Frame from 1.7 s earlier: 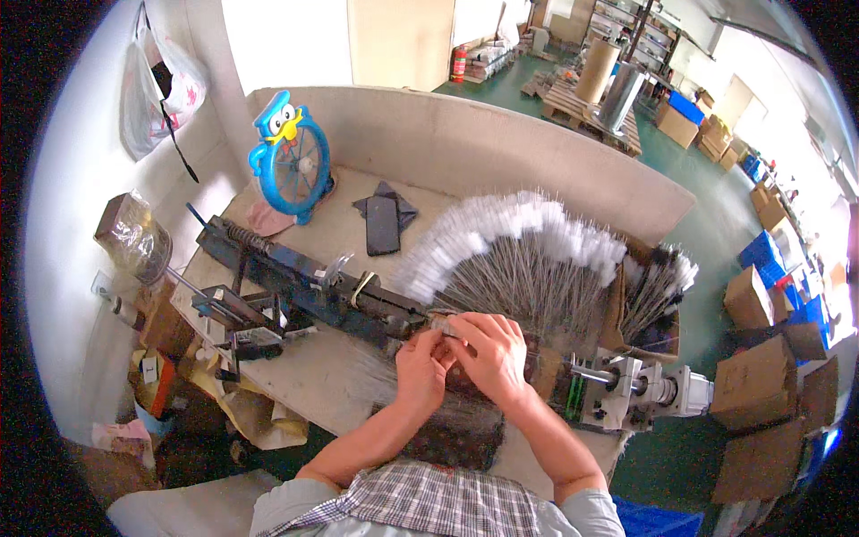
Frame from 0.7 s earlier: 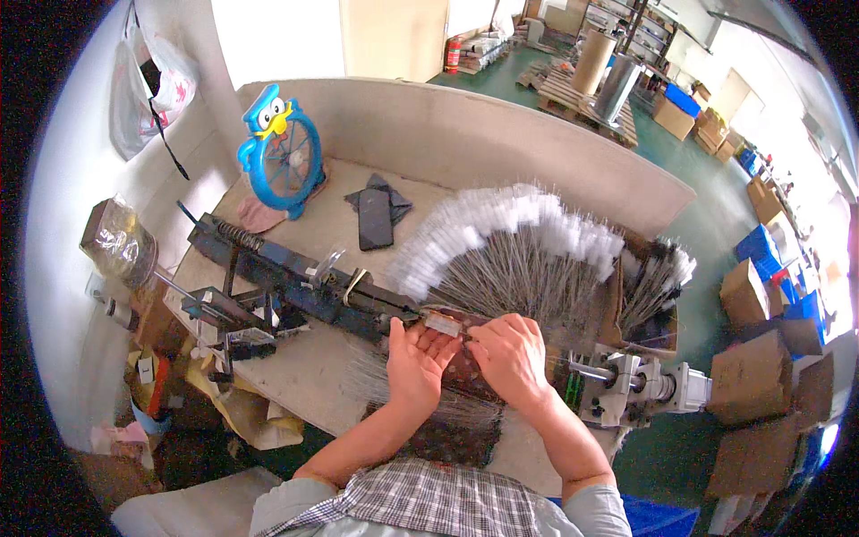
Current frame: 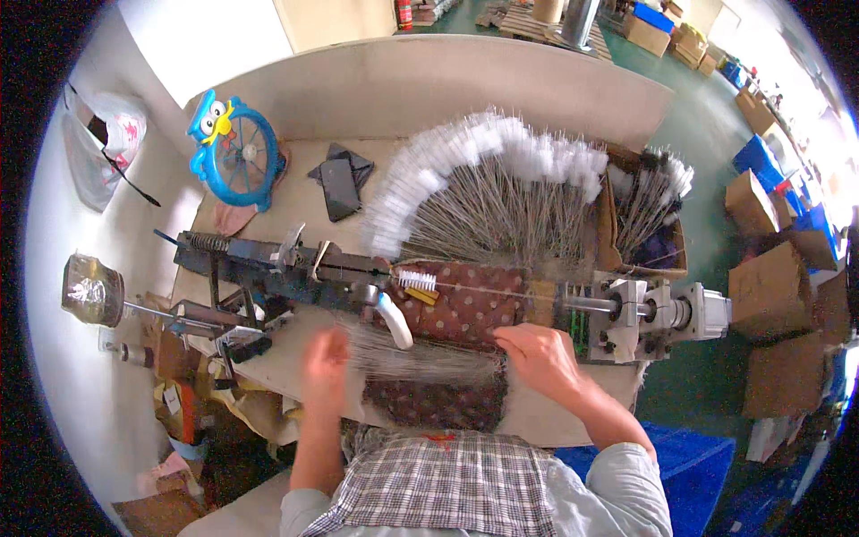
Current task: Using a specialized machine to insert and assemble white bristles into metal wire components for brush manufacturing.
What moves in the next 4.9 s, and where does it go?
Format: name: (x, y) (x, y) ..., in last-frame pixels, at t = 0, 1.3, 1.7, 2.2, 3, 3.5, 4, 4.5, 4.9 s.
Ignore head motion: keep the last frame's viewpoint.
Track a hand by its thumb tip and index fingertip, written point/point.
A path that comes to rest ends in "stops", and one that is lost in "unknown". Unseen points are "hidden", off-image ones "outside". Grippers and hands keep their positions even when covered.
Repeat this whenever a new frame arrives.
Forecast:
white-wrapped lever handle: (393, 318) (331, 310) (363, 320) (363, 320) (363, 320) (363, 320) (308, 303) (400, 322) (385, 312)
white-bristled wire brush: (450, 285) (450, 285) (458, 309) hidden hidden hidden hidden hidden hidden
metal brush wire: hidden (484, 347) hidden hidden (532, 214) (464, 282) (495, 294) (470, 279) (470, 288)
left hand: (318, 335)/(328, 332) (317, 296)/(345, 313) (532, 307)/(534, 281) (518, 308)/(519, 303) (414, 352)/(419, 343) (461, 360)/(463, 353) (325, 302)/(344, 312) (407, 309)/(411, 309) (415, 328)/(398, 322)
right hand: (501, 345)/(498, 335) (526, 349)/(532, 347) (538, 353)/(531, 347) (536, 363)/(528, 347) (579, 277)/(576, 261) (517, 301)/(519, 291) (399, 285)/(406, 283) (436, 269)/(431, 261) (429, 309)/(422, 295)

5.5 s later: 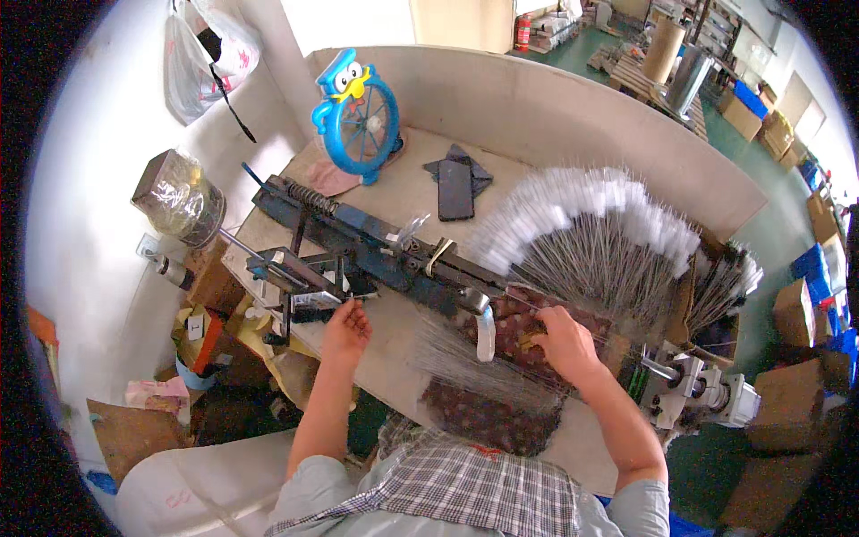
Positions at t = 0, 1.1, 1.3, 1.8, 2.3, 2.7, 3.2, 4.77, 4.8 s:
small yellow bristle clamp: (534, 340) (573, 333) (537, 288) (534, 304) (524, 299) (517, 295) (520, 298) (525, 315) (525, 315)
tuft of white bristles: (352, 295) (559, 305) (546, 298) (531, 297) (550, 300) (544, 302) (539, 306) (565, 314) (565, 314)
left hand: (348, 299)/(357, 304) (524, 314)/(530, 317) (514, 305)/(518, 310) (503, 292)/(524, 306) (510, 306)/(512, 313) (510, 309)/(510, 307) (508, 305)/(518, 304) (257, 313)/(269, 317) (250, 311)/(262, 316)
right hand: (538, 336)/(545, 327) (585, 339)/(588, 326) (548, 299)/(552, 290) (536, 303)/(539, 294) (527, 319)/(530, 301) (530, 322)/(532, 304) (531, 319)/(541, 294) (581, 406)/(580, 397) (585, 407)/(583, 397)

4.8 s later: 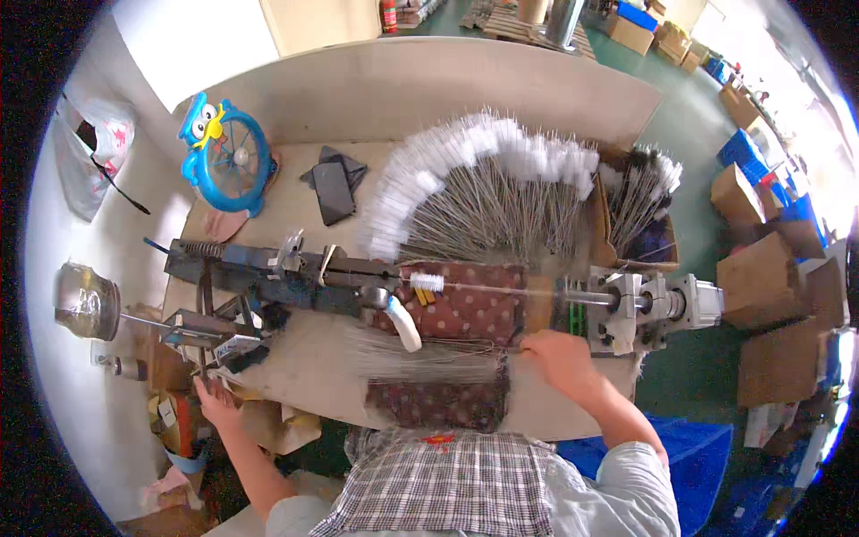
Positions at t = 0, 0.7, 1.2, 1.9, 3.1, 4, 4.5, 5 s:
white-wrapped lever handle: (403, 324) (415, 314) (327, 306) (327, 306) (390, 313) stops
small yellow bristle clamp: (424, 295) (424, 295) (424, 295) (424, 295) (417, 291) (438, 320) (470, 285) (418, 260)
metal brush wire: (470, 348) (502, 351) (610, 300) (457, 294) (475, 285) stops
tuft of white bristles: hidden hidden hidden hidden hidden (266, 329) (450, 283) (410, 273)
left hand: (196, 378)/(208, 379) (430, 299)/(437, 308) (481, 348)/(489, 364) (460, 329)/(460, 311) (413, 317)/(404, 319) (271, 333)/(276, 336) (447, 293)/(454, 291) (405, 281)/(411, 286)
right hand: (532, 357)/(526, 348) (545, 356)/(539, 345) (676, 321)/(666, 305) (505, 295)/(504, 290) (435, 317)/(432, 300) (450, 323)/(440, 307) (487, 288)/(485, 276) (437, 261)/(437, 253)

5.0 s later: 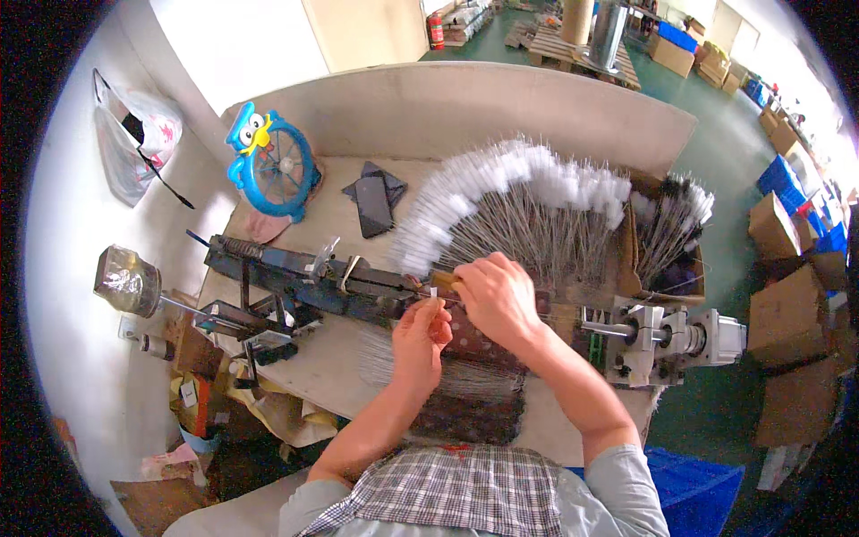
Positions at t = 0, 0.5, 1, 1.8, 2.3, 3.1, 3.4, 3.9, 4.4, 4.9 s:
white-wrapped lever handle: (418, 333) (418, 333) (418, 333) (418, 333) (418, 333) (418, 333) (418, 333) (418, 333) (429, 339) (338, 310)
small yellow bristle clamp: (446, 281) (451, 298) hidden hidden hidden (444, 307) (449, 312) stops
metal brush wire: hidden hidden hidden hidden hidden hidden hidden (466, 363) (482, 361) (585, 283)
left hand: (431, 300)/(437, 304) (415, 296)/(442, 299) (429, 302)/(433, 303) (434, 305)/(438, 297) (436, 304)/(441, 297) (398, 302)/(440, 295) (399, 342)/(413, 331) (221, 364)/(235, 366) (418, 335)/(424, 327) (406, 359)/(432, 389)
right hand: (461, 284)/(463, 276) (451, 303)/(454, 289) (447, 313)/(442, 294) (454, 315)/(447, 292) (455, 315)/(449, 295) (482, 321)/(482, 310) (512, 367)/(508, 362) (510, 374)/(509, 373) (532, 372)/(524, 362) (617, 334)/(607, 323)

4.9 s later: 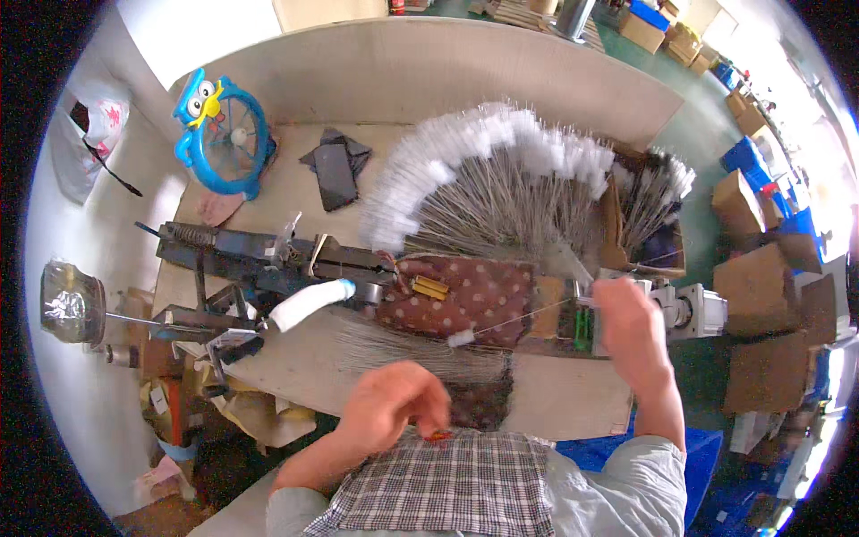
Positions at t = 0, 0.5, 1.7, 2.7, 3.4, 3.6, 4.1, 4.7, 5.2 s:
white-wrapped lever handle: (309, 302) (309, 302) (403, 317) (393, 319) (393, 319) (393, 319) hidden hidden hidden
small yellow bristle clamp: (429, 287) (429, 287) hidden (430, 315) (478, 284) (478, 305) (427, 269) (423, 271) (419, 273)
metal brush wire: (506, 321) (467, 256) hidden hidden hidden hidden hidden hidden hidden
metal brush wire: (570, 255) (510, 224) (504, 285) (479, 283) (479, 283) (479, 283) (479, 283) hidden hidden
tuft of white bristles: (460, 338) (423, 251) hidden hidden hidden hidden hidden hidden hidden
tuft of white bristles: hidden hidden hidden (276, 315) (465, 276) (466, 275) (415, 271) stops
left hand: (391, 350)/(423, 381) (516, 264)/(521, 257) (409, 311)/(405, 319) (268, 323)/(275, 325) (467, 288)/(474, 291) (462, 284)/(469, 285) (413, 280)/(424, 288) (391, 277)/(413, 275) (417, 281)/(421, 281)
right hand: (608, 308)/(598, 298) (568, 274)/(564, 260) (416, 279)/(419, 275) (440, 319)/(436, 306) (497, 290)/(495, 276) (495, 310)/(493, 293) (435, 276)/(435, 266) (422, 285)/(425, 257) (445, 292)/(440, 271)

